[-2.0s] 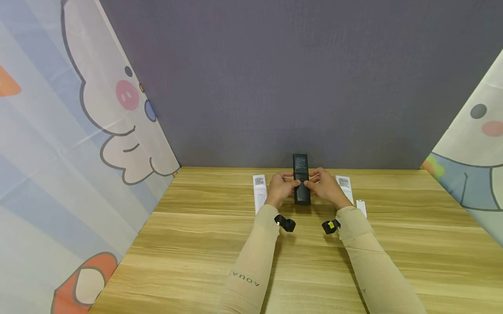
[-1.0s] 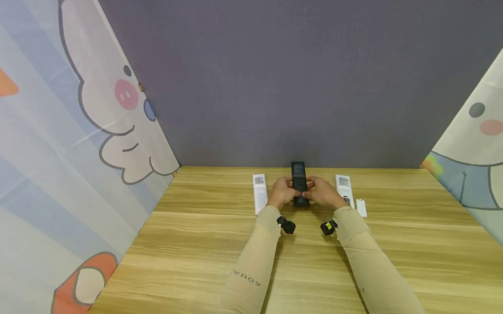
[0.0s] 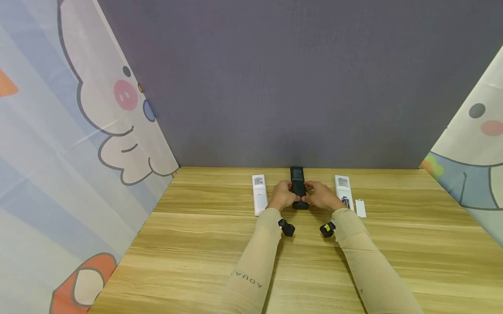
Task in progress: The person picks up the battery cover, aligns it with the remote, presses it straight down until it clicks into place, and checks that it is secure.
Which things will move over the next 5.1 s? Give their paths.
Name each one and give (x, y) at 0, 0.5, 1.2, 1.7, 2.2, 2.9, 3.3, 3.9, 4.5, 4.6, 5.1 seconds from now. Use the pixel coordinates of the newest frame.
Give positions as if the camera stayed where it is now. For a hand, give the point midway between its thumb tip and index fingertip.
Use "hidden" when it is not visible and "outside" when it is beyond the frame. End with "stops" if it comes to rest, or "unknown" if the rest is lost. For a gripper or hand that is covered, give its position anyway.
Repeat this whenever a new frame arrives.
left hand: (297, 193) (297, 192) (297, 193) (306, 186) (321, 183) (341, 198) (348, 197) (350, 199) (347, 196) (345, 196) (343, 195)
right hand: (304, 192) (304, 193) (305, 194) (319, 186) (355, 174) (368, 201) (369, 210) (368, 210) (369, 208) stops

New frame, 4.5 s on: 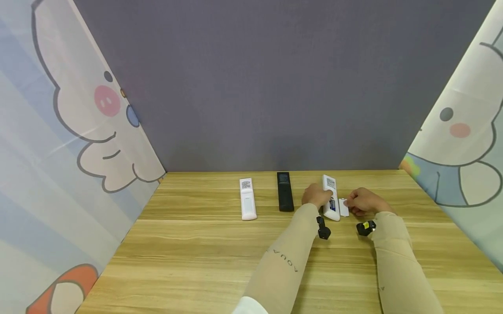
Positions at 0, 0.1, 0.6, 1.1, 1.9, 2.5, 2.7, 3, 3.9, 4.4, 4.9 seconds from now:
white remote control: (332, 197) (331, 197) (328, 195) (328, 193) (328, 190) stops
white battery cover: (343, 208) (343, 207) (344, 205) (343, 203) (343, 197) (340, 196) (339, 195) (335, 197) (330, 200) stops
left hand: (332, 197) (329, 197) (328, 196) (326, 192) (327, 188) stops
right hand: (352, 208) (351, 207) (350, 205) (348, 200) (350, 194) (348, 191) (348, 191) (345, 193) (339, 195) stops

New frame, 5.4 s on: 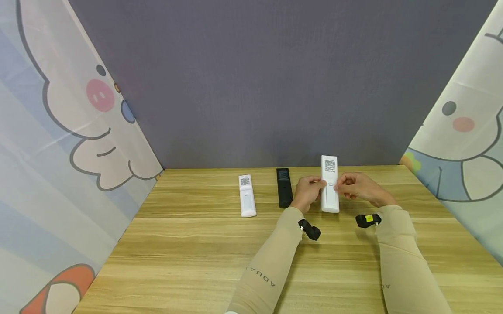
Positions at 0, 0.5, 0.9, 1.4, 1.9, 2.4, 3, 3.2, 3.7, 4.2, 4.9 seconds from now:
white remote control: (330, 184) (329, 184) (330, 184) (330, 184) (330, 184) (330, 185) (330, 187) (329, 188) (328, 192) stops
white battery cover: (331, 194) (331, 194) (331, 195) (331, 196) (331, 195) (331, 196) (330, 198) (329, 199) (329, 203) stops
left hand: (328, 181) (328, 181) (330, 181) (330, 182) (330, 183) (330, 184) (329, 186) (328, 188) (329, 195) (328, 200) (327, 203)
right hand: (340, 191) (340, 189) (341, 188) (340, 188) (340, 189) (340, 190) (339, 192) (338, 193) (336, 198) (335, 200) (334, 201)

